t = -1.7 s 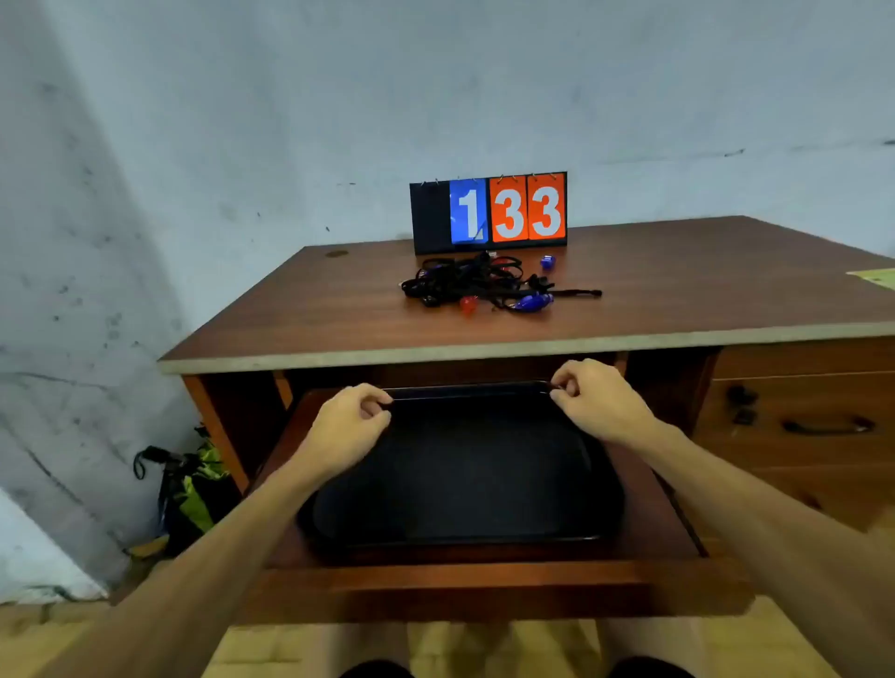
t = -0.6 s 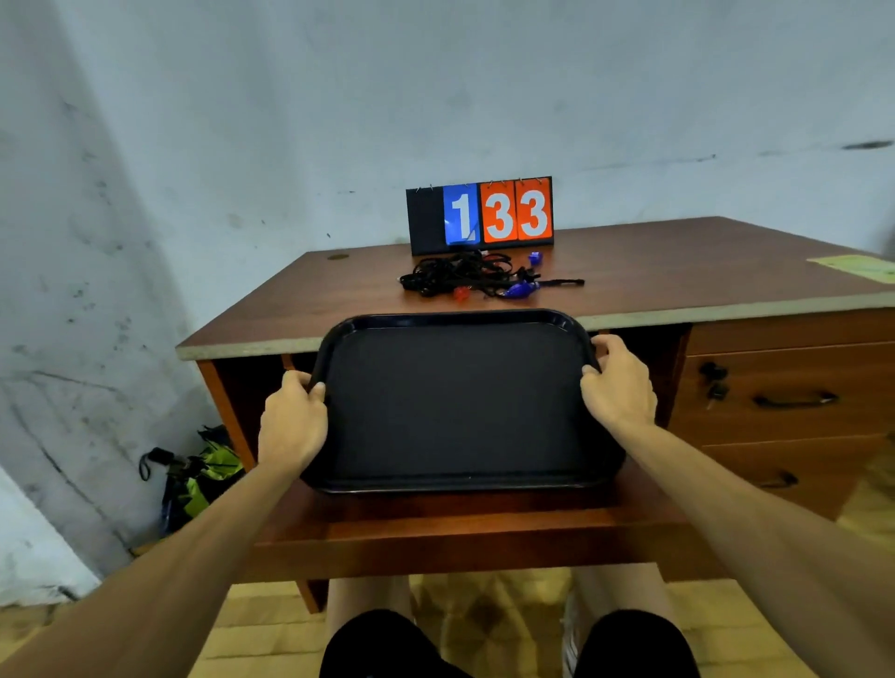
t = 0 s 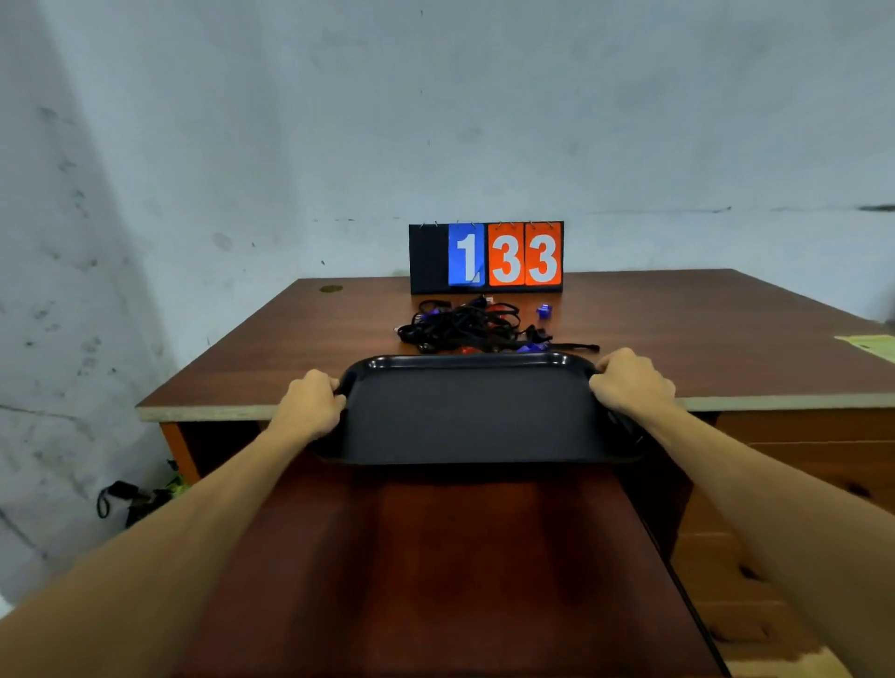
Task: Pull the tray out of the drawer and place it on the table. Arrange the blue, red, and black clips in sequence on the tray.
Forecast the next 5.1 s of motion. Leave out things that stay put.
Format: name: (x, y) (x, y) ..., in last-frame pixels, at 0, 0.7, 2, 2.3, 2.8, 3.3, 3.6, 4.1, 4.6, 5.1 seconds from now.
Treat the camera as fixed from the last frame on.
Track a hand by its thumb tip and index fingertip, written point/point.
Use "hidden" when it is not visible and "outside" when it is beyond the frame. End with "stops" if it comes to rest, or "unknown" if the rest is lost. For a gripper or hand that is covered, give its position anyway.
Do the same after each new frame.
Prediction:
black plastic tray: (473, 411) (473, 378) (485, 382) stops
blue whistle clip: (531, 348) (531, 348) (531, 348) (516, 335) (563, 307) (563, 313) (568, 309) (542, 296) (456, 350) (447, 345)
blue whistle clip: (544, 310) (544, 310) (544, 310) (544, 310) (544, 310) (549, 312) (553, 313) (510, 298) (421, 342) (413, 339)
left hand: (338, 395)/(344, 401) (362, 356)/(373, 355) (459, 312)/(466, 309) (478, 303)/(488, 299) (526, 287)/(531, 287) (549, 296)/(544, 289) (554, 306)/(547, 302) (510, 296)/(515, 290) (422, 339)/(422, 340) (411, 339)/(417, 328)
right hand: (601, 381)/(594, 379) (576, 346)/(572, 336) (520, 315)/(519, 308) (522, 309)/(520, 309) (576, 289)/(574, 287) (578, 292)/(581, 292) (582, 295)/(591, 281) (556, 285)/(554, 275) (461, 332)/(450, 330) (442, 327)/(433, 328)

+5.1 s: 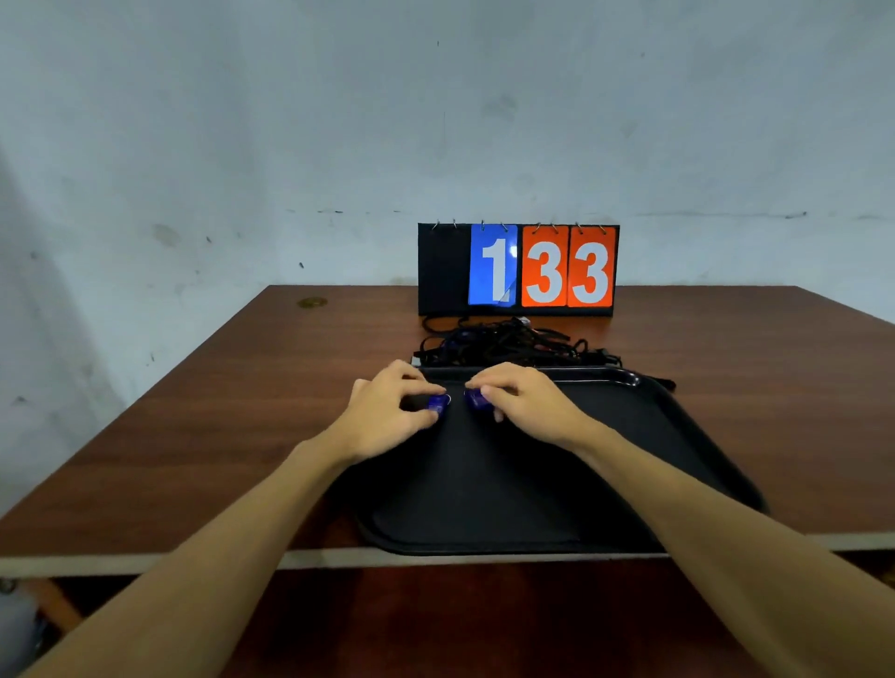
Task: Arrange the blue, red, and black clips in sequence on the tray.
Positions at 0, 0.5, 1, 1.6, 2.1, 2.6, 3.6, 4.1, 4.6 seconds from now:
blue whistle clip: (478, 400) (463, 401) stops
red whistle clip: (540, 344) (540, 344) (540, 344) (540, 344) (540, 344) (540, 344) (567, 309) (524, 386) (504, 402)
black whistle clip: hidden hidden hidden hidden (608, 357) (614, 344) (620, 314) (570, 396) (541, 397)
left hand: (436, 405)/(443, 385) (450, 404)/(451, 382) (446, 407)/(446, 374) (443, 344)/(435, 346) (559, 331)/(558, 335) (547, 298)/(542, 303) (563, 317)/(558, 302) (540, 398)/(532, 382) (519, 417)/(510, 373)
right hand: (480, 386)/(466, 384) (472, 400)/(457, 379) (471, 394)/(462, 377) (518, 373)/(501, 362) (625, 330)/(618, 331) (620, 335)/(614, 336) (629, 312)/(629, 301) (564, 417)/(559, 385) (528, 405)/(530, 385)

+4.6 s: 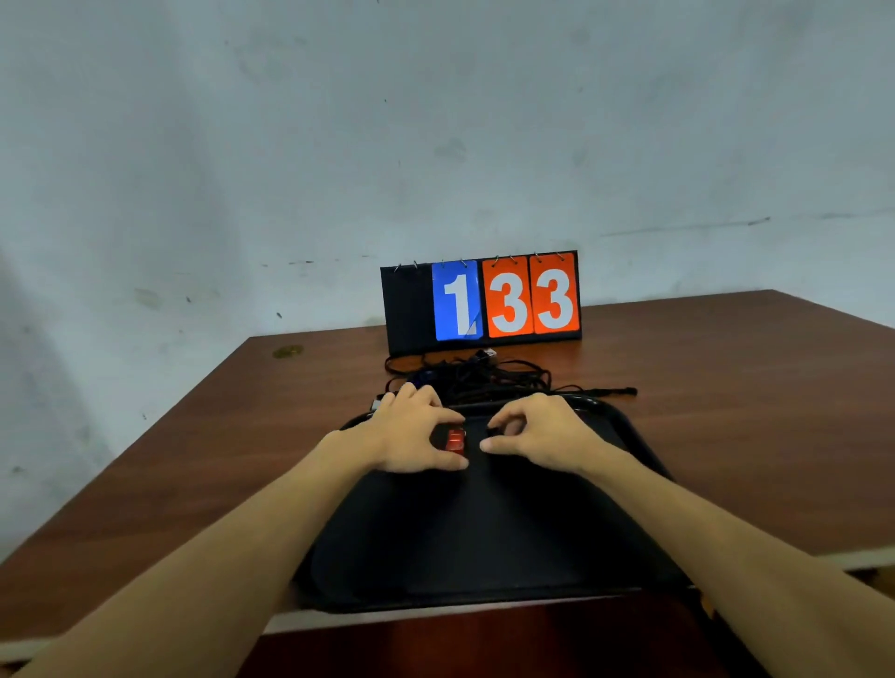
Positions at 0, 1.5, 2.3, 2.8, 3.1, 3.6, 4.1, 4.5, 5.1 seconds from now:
red whistle clip: (456, 442) (433, 443) stops
black whistle clip: (495, 433) (450, 439) stops
black and silver whistle clip: (379, 401) (379, 401) (379, 401) (390, 396) (389, 394) (363, 374) (425, 364) (473, 423) (493, 443)
black and silver whistle clip: (487, 355) (487, 355) (487, 355) (487, 355) (484, 360) (508, 344) (509, 346) (519, 417) (523, 437)
left hand: (469, 457)/(465, 411) (404, 452)/(410, 418) (362, 388)/(368, 386) (386, 397)/(389, 403) (380, 391)/(379, 394) (361, 361)/(358, 358) (422, 357)/(420, 356) (478, 411)/(475, 404) (509, 457)/(502, 424)
right hand: (479, 444)/(485, 421) (435, 450)/(433, 425) (481, 371)/(473, 363) (493, 342)/(483, 335) (471, 356)/(475, 356) (502, 329)/(507, 326) (518, 337)/(521, 332) (526, 423)/(520, 401) (522, 447)/(509, 417)

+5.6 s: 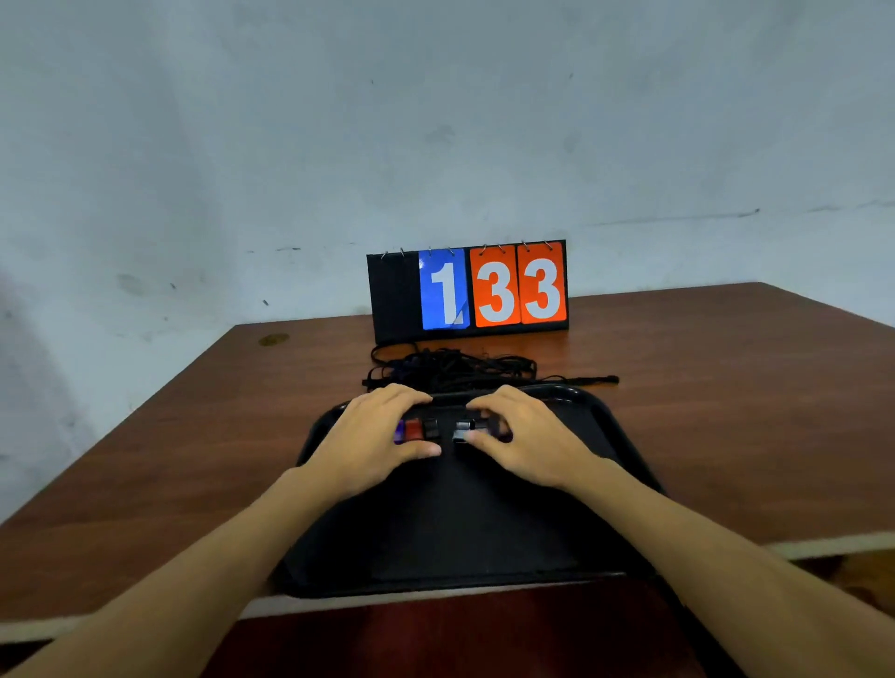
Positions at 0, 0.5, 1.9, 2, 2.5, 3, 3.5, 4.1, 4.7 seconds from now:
black and silver whistle clip: (482, 424) (463, 427) stops
blue whistle clip: (408, 365) (408, 365) (408, 365) (408, 365) (408, 365) (396, 372) (386, 355) (391, 345) (431, 316)
left hand: (441, 444)/(433, 389) (394, 441)/(404, 412) (354, 374)/(367, 370) (356, 360)/(370, 360) (400, 337)/(417, 353) (394, 365)/(399, 369) (389, 354)/(389, 356) (408, 358)/(407, 345) (448, 316)/(445, 311)
right hand: (464, 431)/(465, 399) (444, 433)/(442, 407) (472, 355)/(464, 349) (465, 343)/(458, 339) (434, 356)/(430, 360) (472, 336)/(465, 336) (497, 336)/(492, 340) (498, 377)/(503, 363) (512, 345)/(511, 342)

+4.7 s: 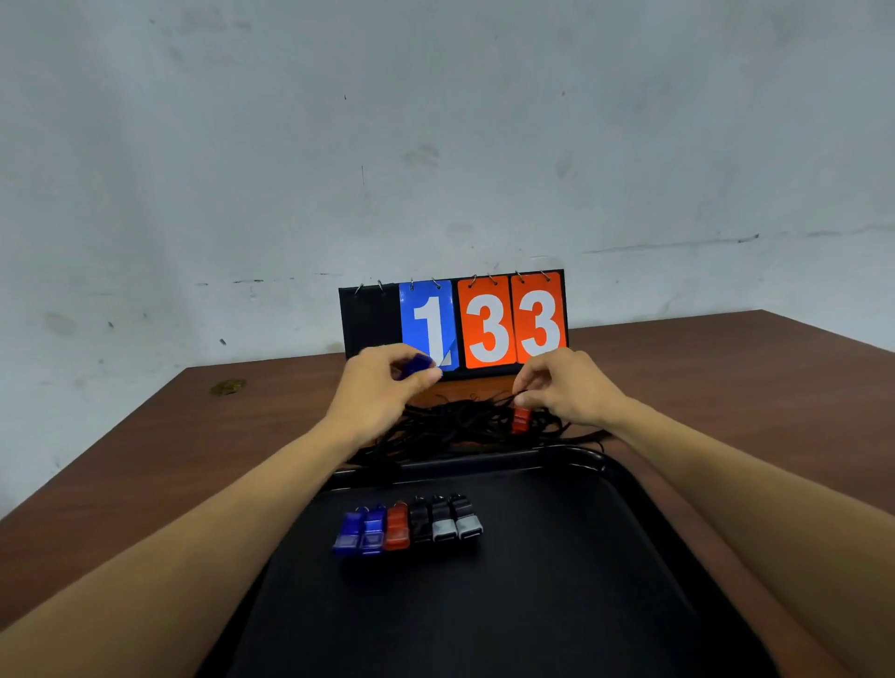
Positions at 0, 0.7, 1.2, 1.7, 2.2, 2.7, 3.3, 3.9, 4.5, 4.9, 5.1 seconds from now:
blue whistle clip: (415, 366) (477, 390) (518, 444) (515, 500) (500, 508) (490, 512) (486, 513) stops
red whistle clip: (520, 418) (541, 415) (558, 413) (558, 516) (541, 506) (517, 505) (508, 510) stops
left hand: (437, 367)/(433, 359) (491, 399)/(495, 386) (523, 427)/(526, 411) (534, 512)/(534, 486) (528, 534)/(515, 472) (501, 541)/(498, 452) (353, 565)/(360, 498) (359, 544)/(365, 495) (319, 484)/(334, 470) (311, 484)/(325, 469) (315, 455)/(329, 440)
right hand: (514, 398)/(512, 393) (509, 430)/(519, 424) (567, 413)/(562, 389) (566, 535)/(559, 505) (542, 523)/(525, 490) (515, 521)/(503, 485) (486, 530)/(479, 484) (486, 524)/(478, 483) (444, 444)/(441, 425) (418, 433)/(424, 432) (428, 453)/(425, 428)

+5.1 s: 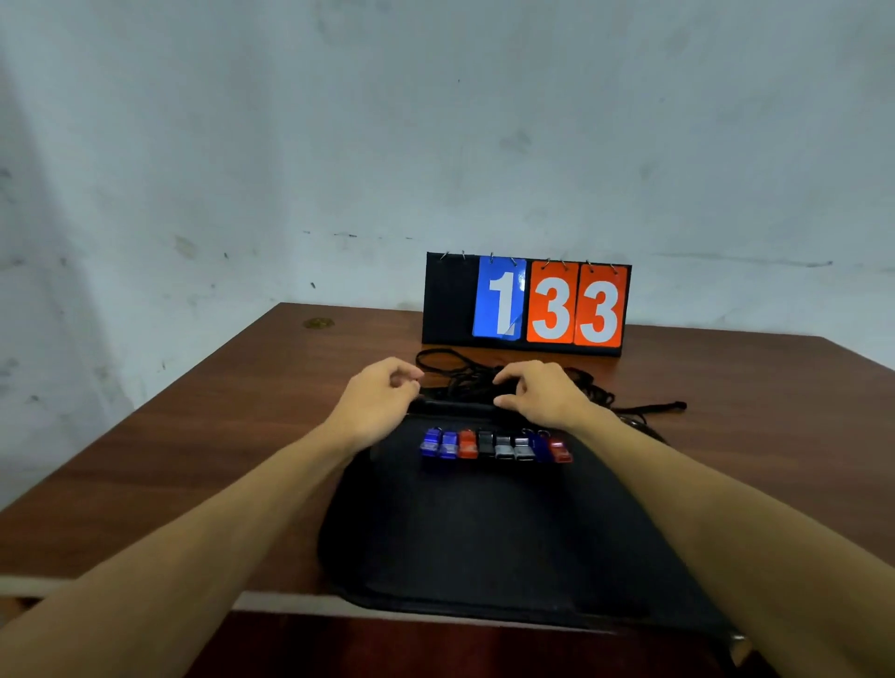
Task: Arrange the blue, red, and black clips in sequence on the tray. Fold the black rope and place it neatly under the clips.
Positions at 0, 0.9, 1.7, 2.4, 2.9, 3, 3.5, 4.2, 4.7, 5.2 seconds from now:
black rope: (482, 382) (508, 354) (656, 265) (683, 375) (598, 432) (570, 441) (571, 447) (567, 446) (557, 448) (555, 430)
left hand: (416, 378)/(424, 371) (465, 358)/(483, 345) (642, 337)/(616, 271) (640, 327)/(602, 375) (556, 318)/(523, 348) (504, 340)/(487, 357) (450, 378)/(442, 384) (463, 359)/(465, 358) (512, 396)/(507, 344) (475, 387)/(503, 406)
right hand: (495, 399)/(494, 379) (522, 327)/(516, 330) (707, 190)/(696, 183) (697, 310)/(677, 313) (599, 310)/(513, 364) (574, 326)/(498, 400) (535, 387)/(522, 407) (558, 407)/(547, 437) (510, 389)/(518, 439) (581, 382)/(563, 411)

